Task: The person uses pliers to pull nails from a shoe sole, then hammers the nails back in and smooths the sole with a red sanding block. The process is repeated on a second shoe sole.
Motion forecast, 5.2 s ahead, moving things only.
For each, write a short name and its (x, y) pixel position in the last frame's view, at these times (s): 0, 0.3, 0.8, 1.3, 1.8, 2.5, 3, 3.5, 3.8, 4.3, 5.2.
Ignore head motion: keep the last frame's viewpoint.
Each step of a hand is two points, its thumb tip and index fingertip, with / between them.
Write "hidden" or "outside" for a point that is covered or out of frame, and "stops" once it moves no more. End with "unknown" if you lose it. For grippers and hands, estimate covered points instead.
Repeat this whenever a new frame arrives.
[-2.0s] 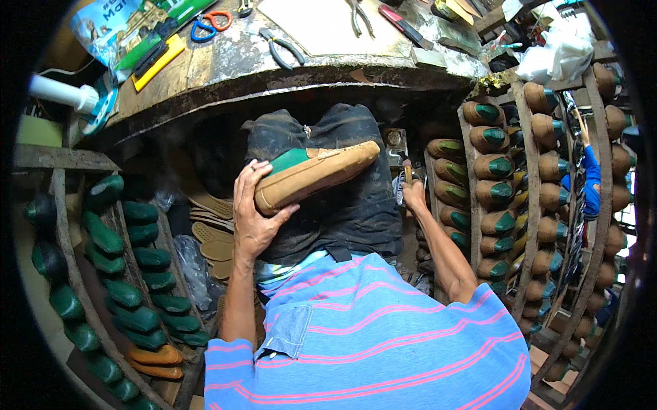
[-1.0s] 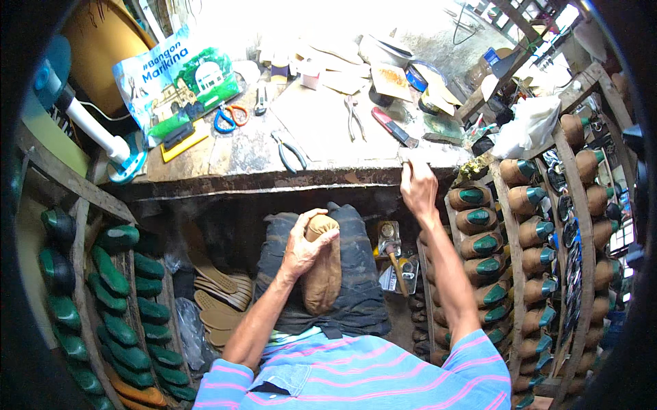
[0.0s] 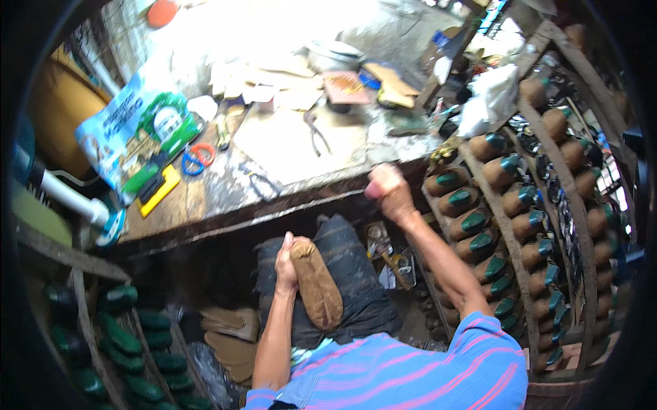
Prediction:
tan loafer on green last: (316, 285) (319, 284) (311, 288) (305, 290) (305, 291) (307, 289) (316, 285) (318, 288) (318, 290) (319, 294) (320, 299)
red-handled wide-blade knife: (374, 190) (372, 183) (382, 174) (387, 177) (380, 180) (383, 166) (405, 161) (409, 164) (382, 188) (322, 217) (333, 228)
left hand: (283, 234)/(307, 244) (288, 235)/(309, 247) (280, 244)/(294, 249) (274, 243)/(291, 251) (272, 241)/(290, 251) (278, 239)/(296, 251) (288, 237)/(306, 247) (287, 240)/(309, 248) (289, 241)/(309, 249) (293, 244)/(309, 241) (297, 249)/(312, 248)
right hand: (377, 186)/(374, 179) (376, 184)/(369, 171) (379, 180)/(374, 169) (389, 185)/(382, 168) (386, 182)/(377, 168) (386, 169)/(380, 161) (406, 152)/(404, 152) (408, 154)/(411, 160) (388, 166)/(385, 165) (323, 193)/(338, 171) (332, 206)/(353, 184)

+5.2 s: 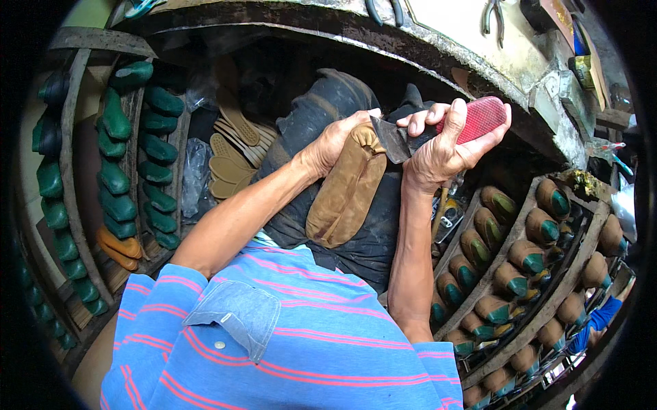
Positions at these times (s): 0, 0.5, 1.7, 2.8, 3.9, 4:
red-handled wide-blade knife: (439, 128) (441, 163) (441, 154) (384, 69) (444, 135) (443, 144)
left hand: (369, 109)/(388, 122) (372, 106)/(387, 132) (377, 106)/(393, 131) (377, 107)/(402, 122) (378, 107)/(395, 127) (379, 109)/(394, 131)
right hand: (461, 101)/(503, 103) (447, 137)/(499, 136) (444, 125)/(493, 111) (361, 54)/(390, 0) (449, 109)/(509, 109) (451, 117)/(511, 120)

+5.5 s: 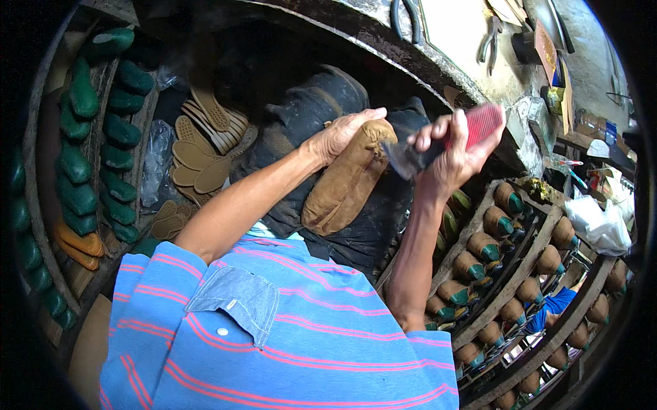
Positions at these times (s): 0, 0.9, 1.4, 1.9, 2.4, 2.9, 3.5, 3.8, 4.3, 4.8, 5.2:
tan loafer on green last: (348, 178) (351, 186) (349, 182) (354, 192) (349, 188) (333, 185) (348, 203) (355, 195) (358, 195) stops
red-handled wide-blade knife: (443, 139) (443, 144) (429, 154) (440, 129) (420, 169) (419, 161) (401, 122) (407, 129) stops
left hand: (381, 107)/(392, 131) (387, 114)/(399, 140) (385, 111)/(397, 142) (391, 116)/(407, 143) (388, 123)/(396, 156) (342, 140)/(339, 128) (356, 162)/(349, 158) (356, 170)/(353, 167) (357, 173)/(355, 172) (357, 174)/(355, 172) (359, 179)/(359, 177)
right hand: (454, 114)/(493, 106) (455, 118)/(493, 109) (423, 133)/(467, 118) (448, 105)/(489, 97) (414, 152)/(453, 136) (442, 147)/(461, 143) (408, 98)/(448, 85) (408, 108)/(449, 87) (408, 106)/(447, 86) (403, 100)/(444, 78) (403, 107)/(443, 81)

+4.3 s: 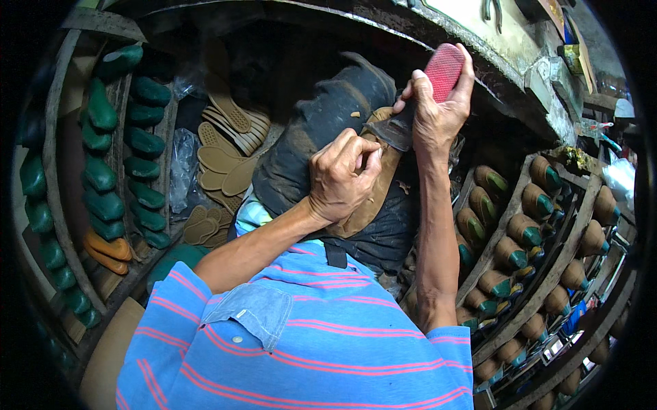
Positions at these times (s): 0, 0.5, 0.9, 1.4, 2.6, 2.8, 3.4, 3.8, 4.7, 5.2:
tan loafer on green last: (380, 176) (382, 178) (384, 178) (368, 178) (370, 179) (366, 180) (366, 175) (361, 170) (374, 166) (438, 208)
red-handled wide-blade knife: (423, 96) (422, 90) (419, 94) (444, 128) (448, 144) (426, 144) (418, 190) (460, 144) (531, 42) (531, 42)
left hand: (375, 153)/(373, 151) (376, 154)/(373, 151) (379, 158)/(378, 156) (405, 94)/(397, 99) (407, 106)/(405, 114) (406, 103)/(402, 113) (389, 111)/(393, 104) (381, 113)/(380, 93) (391, 179)/(374, 114) (386, 219)/(414, 175)
right hand: (418, 72)/(456, 47) (410, 66)/(449, 38) (411, 74)/(449, 40) (450, 102)/(488, 89) (454, 116)/(494, 107) (430, 116)/(473, 103) (407, 169)/(435, 132) (477, 112)/(510, 106) (487, 66)/(491, 61) (466, 208)/(471, 201)

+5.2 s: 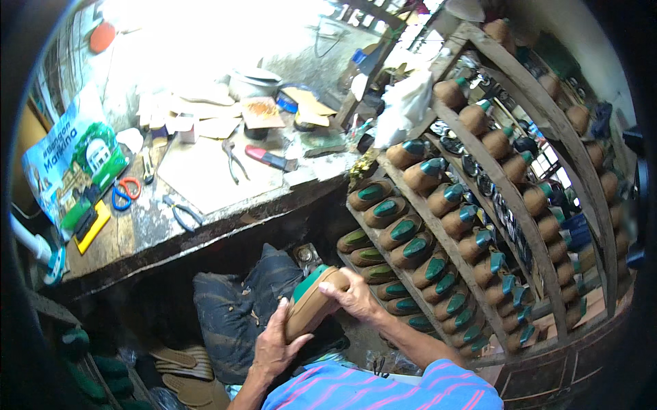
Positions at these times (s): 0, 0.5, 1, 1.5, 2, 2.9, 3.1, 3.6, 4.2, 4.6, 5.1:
tan loafer on green last: (313, 300) (554, 59) (526, 61) (523, 57) (523, 57) (523, 57) (523, 57) (523, 57) (523, 57) hidden hidden
tan loafer on green last: hidden hidden (549, 87) (549, 87) hidden hidden hidden (549, 76) (544, 83) (526, 53) (227, 352)
dark lap cloth: (257, 313) (257, 313) (257, 313) (251, 317) (232, 264) (253, 325) (263, 311) stops
left hand: (303, 334)/(283, 302) (250, 309)/(247, 302) (206, 338)/(199, 330) (196, 368)/(199, 367) (111, 271)/(114, 266) (281, 367)/(273, 349) (258, 365)/(244, 340) (235, 320)/(215, 304) (230, 316)/(214, 301) (221, 311)/(208, 298) (253, 367)/(222, 319)
right hand: (320, 285)/(326, 276) (535, 72)/(580, 70) (508, 46)/(526, 49) (311, 315)/(315, 314) (305, 235)/(316, 229) (328, 312)/(315, 291) (347, 298)/(336, 277) (540, 62)/(558, 59) (551, 71)/(553, 80) (558, 86)/(554, 82) (230, 329)/(222, 325)

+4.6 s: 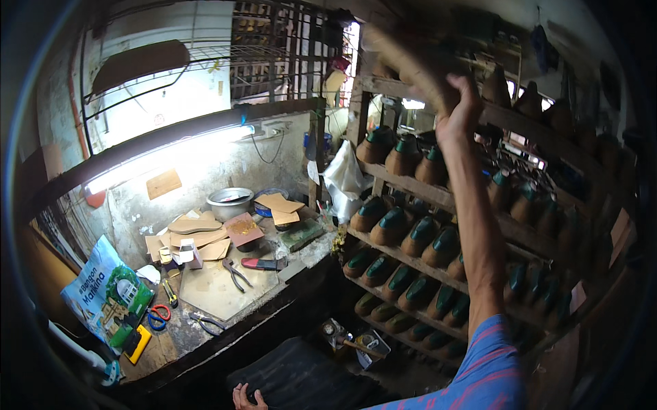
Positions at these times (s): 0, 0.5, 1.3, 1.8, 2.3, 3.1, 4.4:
tan loafer on green last: (413, 68) outside (253, 409) (256, 409) (260, 406) outside (267, 398)
dark-handled cutting pliers: (206, 322) (206, 322) (200, 318) (263, 362) (318, 358) (281, 399) outside
left hand: (261, 390)/(247, 382) outside/(256, 393) (275, 406)/(232, 379) (270, 406)/(231, 379) (282, 401)/(245, 369) outside/(246, 379) outside/(233, 391)
right hand: (450, 79)/(446, 77) (268, 401)/(263, 400) (211, 327)/(210, 318) (281, 352)/(276, 351) (332, 366)/(330, 355) (292, 402)/outside (284, 409)/outside

